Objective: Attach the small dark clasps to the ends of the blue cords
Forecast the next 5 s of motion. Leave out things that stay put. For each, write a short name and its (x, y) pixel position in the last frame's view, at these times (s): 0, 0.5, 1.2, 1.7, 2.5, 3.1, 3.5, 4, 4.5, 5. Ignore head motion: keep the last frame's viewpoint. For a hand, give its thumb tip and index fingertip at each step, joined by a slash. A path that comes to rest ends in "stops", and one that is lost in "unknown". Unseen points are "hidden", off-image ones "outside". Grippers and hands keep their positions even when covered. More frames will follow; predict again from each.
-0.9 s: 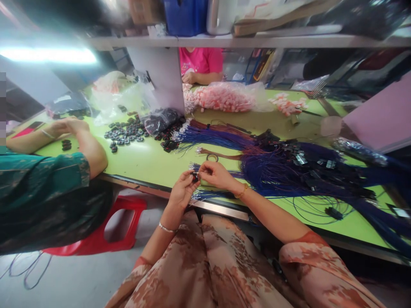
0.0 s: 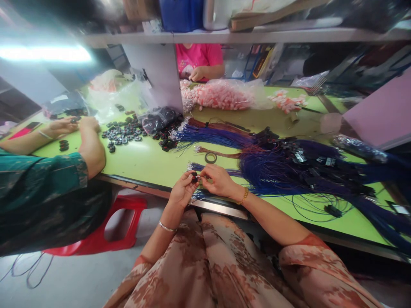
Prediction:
small dark clasp with cords: (195, 178) (196, 178) (201, 173) (202, 174) (204, 173) (203, 175) (206, 174) (211, 169) (275, 140) hidden
dark blue cord: (204, 178) (203, 178) (207, 170) hidden hidden hidden hidden hidden hidden hidden
brown cord: hidden hidden hidden (220, 153) (211, 168) (212, 170) (212, 173) hidden hidden hidden
left hand: (193, 176)/(193, 173) (195, 176)/(193, 173) (199, 172)/(196, 170) (201, 171)/(199, 170) (201, 172)/(199, 171) (201, 172)/(199, 171) (205, 172)/(201, 172) (205, 172)/(202, 170) unknown
right hand: (203, 179)/(203, 180) (201, 180)/(202, 181) (206, 169)/(205, 172) (223, 152)/(222, 154) (210, 168)/(211, 170) (210, 172)/(211, 174) (210, 174)/(210, 175) (220, 169)/(217, 164) (275, 144)/(279, 141) (205, 184)/(205, 185)

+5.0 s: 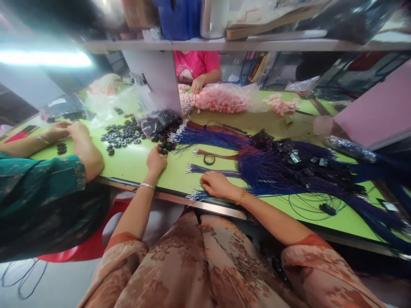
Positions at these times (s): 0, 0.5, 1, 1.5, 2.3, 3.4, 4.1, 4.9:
small dark clasp with cords: (162, 151) (164, 156) (169, 161) (176, 165) (198, 176) (198, 181) (199, 182) (202, 178)
blue cord: hidden (208, 175) (207, 174) (209, 173) (209, 178) (206, 181) (218, 188) hidden
left hand: (165, 155)/(162, 151) (165, 158)/(162, 153) (175, 164)/(172, 159) (182, 166)/(181, 164) (198, 173)/(198, 169) (203, 177)/(198, 176) (203, 181)/(200, 178) (203, 177)/(200, 174)
right hand: (204, 186)/(204, 187) (206, 177)/(206, 178) (204, 176)/(205, 177) (206, 174)/(206, 175) (207, 177)/(208, 179) (205, 183)/(206, 186) (213, 169)/(212, 170) (201, 171)/(202, 172)

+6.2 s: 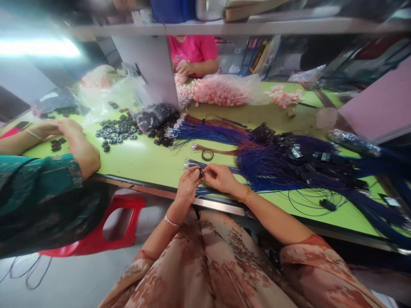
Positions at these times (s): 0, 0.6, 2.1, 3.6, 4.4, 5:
small dark clasp with cords: (200, 174) (201, 172) (202, 171) (207, 166) (265, 131) hidden
brown cord: hidden (215, 150) (210, 168) hidden hidden hidden
right hand: (205, 176)/(205, 177) (218, 150)/(217, 151) (207, 168)/(209, 172) (210, 169)/(209, 163) (262, 138)/(271, 127) (206, 181)/(204, 181)

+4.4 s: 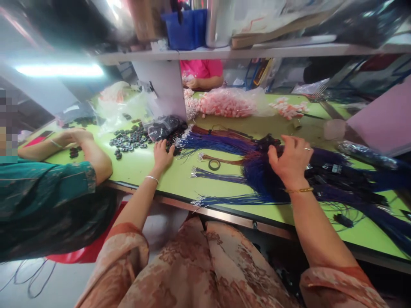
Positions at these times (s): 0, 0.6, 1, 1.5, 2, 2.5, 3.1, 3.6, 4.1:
small dark clasp with cords: hidden hidden hidden hidden hidden (170, 175) (175, 179) (190, 179) (200, 182)
handful of dark clasps: (124, 142) (124, 142) (129, 140) (142, 151) (158, 160) stops
right hand: (270, 149)/(279, 138) (214, 190)/(212, 190) (210, 193)/(209, 195) (206, 196)/(207, 194) (207, 201)/(207, 195) (212, 194)/(213, 197) (206, 185)/(205, 185) (205, 185)/(205, 186) (208, 186)/(209, 189)

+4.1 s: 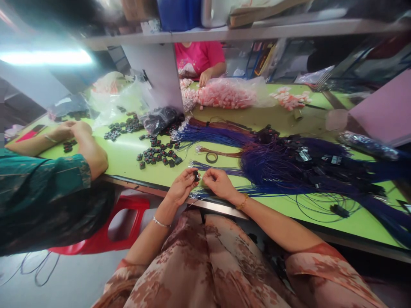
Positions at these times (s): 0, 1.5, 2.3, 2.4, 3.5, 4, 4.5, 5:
blue cord: (206, 178) (214, 186) hidden hidden hidden hidden hidden hidden
dark blue cord: hidden (208, 166) (201, 164) (198, 162) (209, 176) (209, 177) hidden hidden
right hand: (204, 179)/(206, 182) (208, 171)/(208, 172) (201, 165)/(200, 167) (197, 164)/(197, 167) (207, 179)/(208, 180) (207, 180)/(208, 183) (224, 153)/(224, 154) (224, 150)/(223, 149)

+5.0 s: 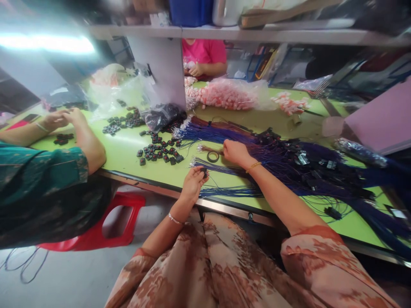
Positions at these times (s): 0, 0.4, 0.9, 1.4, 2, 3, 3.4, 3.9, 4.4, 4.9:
small dark clasp with cords: (204, 172) (204, 171) (204, 171) (205, 172) (206, 173) (268, 137) hidden hidden hidden hidden
small dark clasp: hidden hidden hidden hidden hidden hidden hidden (192, 171) (200, 175) (198, 176)
brown cord: (222, 152) (208, 158) (213, 168) (213, 169) (212, 172) hidden hidden hidden hidden hidden
left hand: (204, 172)/(201, 169) (205, 172)/(201, 168) (204, 171)/(201, 167) (206, 172)/(202, 168) (208, 174)/(203, 169) (188, 167)/(189, 160) (172, 167)/(176, 163) (192, 175)/(189, 168) (200, 178)/(197, 171) (200, 178)/(196, 172)
right hand: (225, 149)/(225, 149) (208, 160)/(208, 163) (211, 170)/(215, 174) (211, 171)/(214, 175) (211, 173)/(211, 174) (264, 149)/(266, 141) (211, 180)/(211, 181) stops

